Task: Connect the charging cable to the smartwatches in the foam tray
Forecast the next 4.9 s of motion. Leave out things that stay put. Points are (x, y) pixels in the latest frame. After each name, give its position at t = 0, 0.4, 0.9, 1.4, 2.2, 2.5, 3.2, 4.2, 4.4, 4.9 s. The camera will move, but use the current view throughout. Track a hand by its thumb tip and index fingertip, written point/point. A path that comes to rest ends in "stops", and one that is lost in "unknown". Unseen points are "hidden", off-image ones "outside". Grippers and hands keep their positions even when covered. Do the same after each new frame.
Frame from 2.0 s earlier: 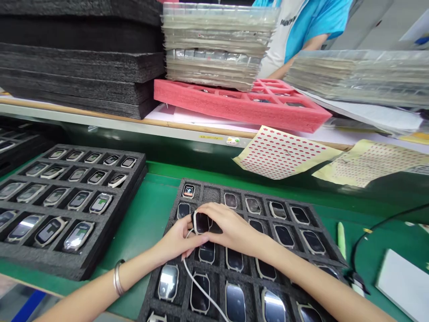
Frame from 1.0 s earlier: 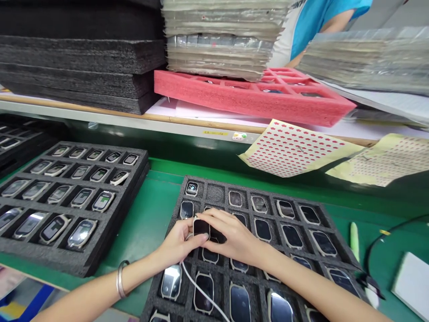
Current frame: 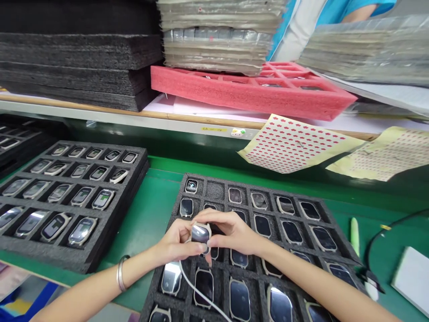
white charging cable with black dock: (192, 234) (191, 230) (193, 231) (193, 231) (194, 228) (194, 229) (196, 223) (195, 227) (194, 229) (194, 233)
silver smartwatch body: (200, 233) (199, 228) (202, 229) (202, 229) (202, 227) (202, 228) (207, 219) (203, 225) (202, 227) (202, 231)
left hand: (206, 248)/(204, 248) (207, 233)/(204, 236) (208, 234)/(206, 233) (209, 236)/(207, 232) (209, 236)/(208, 230) (208, 236)/(207, 231) (212, 244)/(207, 225) (210, 236)/(208, 229) (210, 235)/(207, 231) (210, 237)/(206, 236)
right hand: (209, 247)/(195, 224) (204, 246)/(193, 217) (205, 235)/(195, 217) (206, 237)/(196, 217) (207, 233)/(197, 215) (207, 233)/(196, 216) (207, 230)/(200, 210) (205, 233)/(197, 214) (205, 235)/(196, 218) (203, 237)/(196, 220)

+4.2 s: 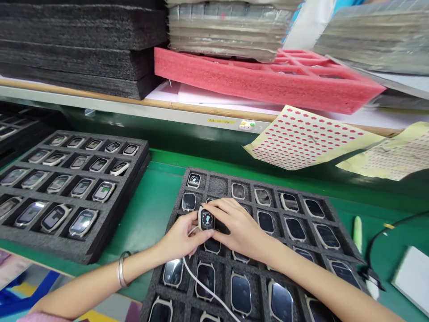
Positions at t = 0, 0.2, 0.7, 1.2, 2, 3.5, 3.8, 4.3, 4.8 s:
white charging cable with black dock: (198, 222) (197, 224) (197, 228) (194, 218) (188, 204) (193, 214) (198, 217) (195, 223) (197, 239)
silver smartwatch body: (207, 220) (205, 223) (206, 226) (213, 206) (208, 213) (209, 239) (216, 206) (203, 222) (205, 239)
right hand: (209, 228)/(201, 210) (209, 230)/(200, 213) (207, 232)/(199, 215) (211, 217)/(207, 205) (207, 220)/(201, 205) (218, 258)/(197, 229) (216, 215)/(207, 200) (208, 230)/(196, 213) (217, 240)/(200, 226)

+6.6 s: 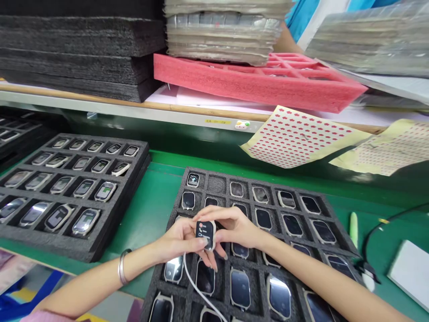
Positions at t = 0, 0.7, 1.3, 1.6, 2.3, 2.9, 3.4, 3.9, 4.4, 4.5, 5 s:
white charging cable with black dock: (196, 236) (196, 228) (196, 223) (197, 222) (197, 223) (197, 223) (196, 223) (200, 222) (202, 224) (201, 223) (198, 223)
silver smartwatch body: (205, 234) (205, 225) (205, 219) (206, 218) (205, 220) (205, 221) (206, 220) (209, 217) (211, 218) (210, 216) (207, 220)
left hand: (208, 240)/(219, 242) (214, 234)/(216, 230) (213, 230)/(215, 214) (212, 231)/(213, 223) (210, 231)/(211, 219) (210, 228)/(211, 220) (209, 228)/(211, 218) (214, 234)/(215, 219) (212, 230)/(213, 230) (212, 229)/(212, 230) (213, 236)/(213, 221)
right hand: (215, 240)/(201, 222) (209, 244)/(198, 213) (209, 231)/(197, 208) (209, 230)/(199, 209) (210, 227)/(200, 209) (208, 228)/(198, 210) (206, 229)/(199, 209) (209, 229)/(202, 210) (209, 230)/(203, 212) (209, 229)/(203, 211) (209, 228)/(199, 210)

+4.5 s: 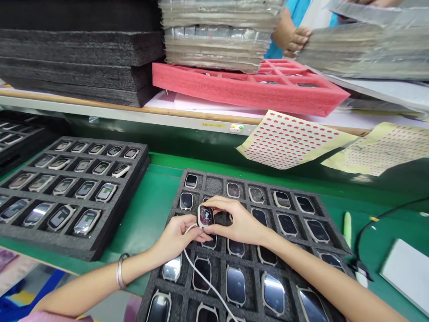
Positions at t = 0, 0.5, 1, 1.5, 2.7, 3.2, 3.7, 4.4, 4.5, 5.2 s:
white charging cable with black dock: (198, 223) (194, 222) (200, 221) (204, 215) (208, 241) (215, 236) (207, 236) stops
silver smartwatch body: (206, 216) (202, 219) (206, 214) (219, 176) (212, 198) stops
silver smartwatch body: (233, 190) (233, 190) (233, 190) hidden (231, 201) (226, 234) (216, 235) (217, 238) stops
left hand: (208, 228)/(208, 229) (209, 234)/(209, 221) (210, 227)/(207, 227) (213, 226)/(212, 222) (217, 256)/(215, 248) (232, 258)/(229, 237) (225, 241)/(222, 236) (226, 242)/(223, 238) stops
right hand: (205, 228)/(199, 211) (205, 227)/(196, 210) (207, 223)/(202, 205) (214, 182)/(213, 172) (230, 210)/(226, 200) (227, 240)/(218, 218) (215, 247)/(208, 223) (216, 251)/(210, 224) (216, 251)/(210, 224) (218, 250)/(212, 227)

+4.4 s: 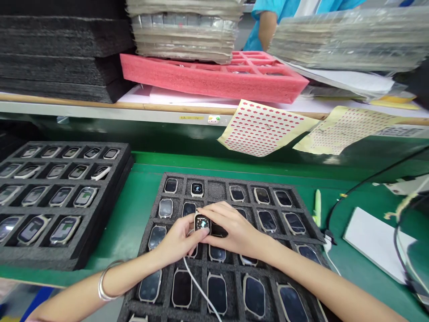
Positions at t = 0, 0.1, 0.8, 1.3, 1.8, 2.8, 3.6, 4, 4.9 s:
white charging cable with black dock: (194, 226) (195, 226) (196, 227) (196, 227) (200, 224) (203, 223) (196, 228) stops
silver smartwatch body: (202, 224) (203, 224) (203, 226) (204, 225) (208, 219) (218, 191) stops
silver smartwatch body: (237, 192) (237, 192) (237, 192) (237, 192) (237, 192) (214, 222) (204, 227) (204, 226) (206, 230)
left hand: (211, 228)/(209, 225) (211, 228)/(210, 225) (210, 228)/(212, 223) (211, 230)/(212, 225) (213, 234)/(215, 221) (216, 242)/(213, 228) (214, 231)/(209, 231) (213, 234)/(212, 231) (212, 237)/(213, 232)
right hand: (203, 237)/(195, 213) (203, 237)/(196, 213) (204, 236)/(197, 216) (205, 235)/(199, 215) (210, 225)/(204, 206) (216, 228)/(209, 208) (204, 240)/(197, 213) (204, 242)/(196, 214) (205, 242)/(200, 219)

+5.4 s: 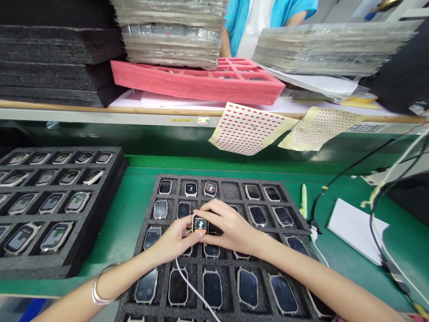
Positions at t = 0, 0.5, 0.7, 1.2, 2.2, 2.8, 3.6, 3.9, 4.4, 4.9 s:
white charging cable with black dock: (192, 226) (198, 223) (198, 222) (207, 222) (200, 228) (206, 223) (209, 225) (209, 223) (196, 225) (197, 227)
silver smartwatch body: (200, 224) (235, 192) stops
silver smartwatch body: (253, 191) (255, 192) (256, 192) (219, 221) (208, 227) (224, 210) (255, 192) stops
silver smartwatch body: (271, 193) (271, 193) (271, 193) (271, 193) (271, 193) (271, 193) (273, 194) (257, 203) (204, 223) (205, 226)
left hand: (206, 232)/(207, 227) (208, 236)/(207, 223) (207, 235)/(207, 225) (222, 241)/(219, 223) (214, 233)/(217, 225) (215, 233)/(218, 221) (217, 240)/(219, 227) (216, 241)/(216, 228) (212, 230)/(214, 223) (212, 232)/(215, 225)
right hand: (200, 237)/(193, 216) (239, 196)/(234, 182) (253, 197)/(245, 189) (223, 229)/(214, 210) (207, 239)/(204, 219) (227, 218)/(222, 199) (273, 199)/(264, 188) (256, 214)/(247, 191) (207, 231)/(197, 212) (207, 236)/(198, 213)

